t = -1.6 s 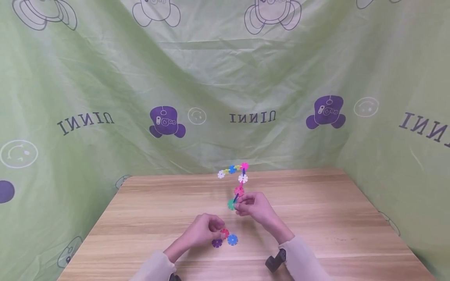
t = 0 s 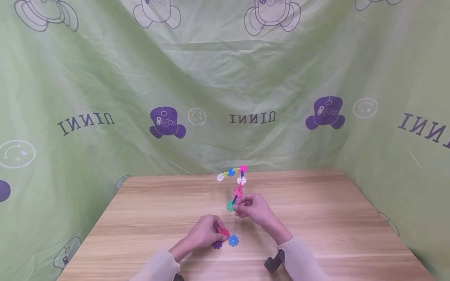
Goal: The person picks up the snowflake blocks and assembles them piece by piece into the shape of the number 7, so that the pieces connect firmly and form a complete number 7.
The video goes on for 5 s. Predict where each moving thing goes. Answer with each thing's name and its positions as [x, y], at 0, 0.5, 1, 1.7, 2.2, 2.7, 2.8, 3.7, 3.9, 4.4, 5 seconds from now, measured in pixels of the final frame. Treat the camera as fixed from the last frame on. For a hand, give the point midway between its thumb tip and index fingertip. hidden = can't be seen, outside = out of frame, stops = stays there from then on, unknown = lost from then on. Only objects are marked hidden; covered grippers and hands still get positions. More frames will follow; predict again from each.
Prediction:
red snowflake block: [225, 233] [226, 230] [225, 213] [227, 209] stops
left hand: [226, 239] [227, 235] [224, 218] [227, 214] [231, 214] [232, 212] [232, 211] [233, 231] [235, 241] [236, 246] [236, 245]

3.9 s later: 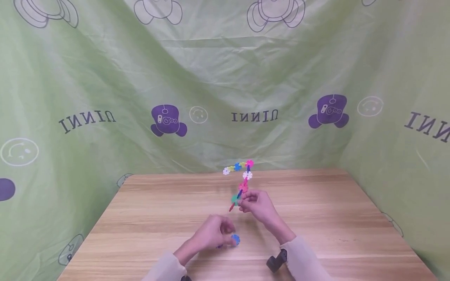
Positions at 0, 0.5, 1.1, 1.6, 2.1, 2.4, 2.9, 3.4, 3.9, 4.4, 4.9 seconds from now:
blue snowflake block: [236, 240] [235, 239] [235, 239] [236, 238] [233, 233] [230, 225] [228, 218] stops
left hand: [236, 241] [238, 246] [237, 245] [238, 243] [233, 232] [229, 224] [226, 217] [228, 215] stops

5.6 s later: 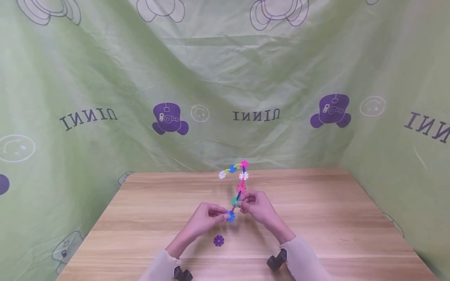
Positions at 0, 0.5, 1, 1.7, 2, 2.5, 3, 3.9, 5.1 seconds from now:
multicolored snowflake block chain: [242, 189] [243, 189] [243, 189] [243, 189] [243, 189] [244, 189] [244, 187] [243, 180] [252, 187]
red snowflake block: [233, 209] [233, 208] [233, 208] [234, 208] [234, 207] [234, 206] [234, 205] [229, 196] [240, 205]
blue snowflake block: [231, 216] [230, 215] [230, 215] [230, 215] [230, 214] [231, 213] [231, 212] [224, 201] [237, 211]
purple snowflake block: [219, 240] [219, 240] [219, 240] [219, 240] [219, 239] [226, 227] [226, 219] [219, 205] [233, 217]
left hand: [229, 217] [222, 232] [221, 239] [220, 246] [219, 245] [225, 231] [225, 222] [220, 209] [233, 222]
right hand: [240, 205] [240, 204] [240, 204] [240, 204] [240, 204] [241, 203] [242, 202] [237, 193] [247, 203]

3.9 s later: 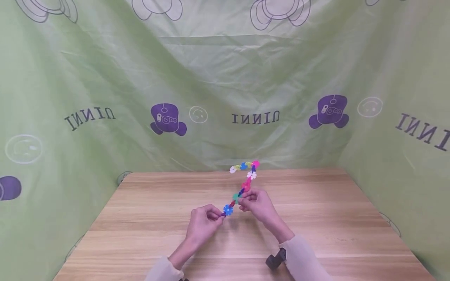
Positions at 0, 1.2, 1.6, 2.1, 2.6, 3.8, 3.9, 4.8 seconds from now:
multicolored snowflake block chain: [246, 187] [257, 193] [258, 193] [256, 193] [256, 194] [256, 191] [256, 191] [246, 196]
red snowflake block: [233, 204] [245, 213] [246, 213] [242, 212] [240, 210] [240, 209] [241, 210] [238, 217]
blue snowflake block: [228, 210] [243, 220] [243, 220] [238, 218] [235, 216] [235, 215] [236, 215] [234, 225]
purple snowflake block: [223, 215] [238, 226] [239, 226] [233, 224] [230, 222] [231, 220] [231, 220] [230, 235]
left hand: [223, 219] [239, 232] [239, 230] [232, 228] [231, 226] [232, 224] [232, 223] [214, 203]
right hand: [240, 201] [252, 211] [254, 210] [250, 210] [247, 208] [246, 210] [247, 209] [242, 216]

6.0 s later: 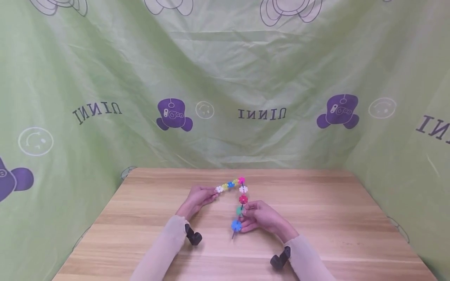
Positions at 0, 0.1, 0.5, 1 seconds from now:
blue snowflake block: [236, 226] [237, 227] [240, 230] [244, 231]
purple snowflake block: [233, 234] [234, 235] [239, 238] [244, 241]

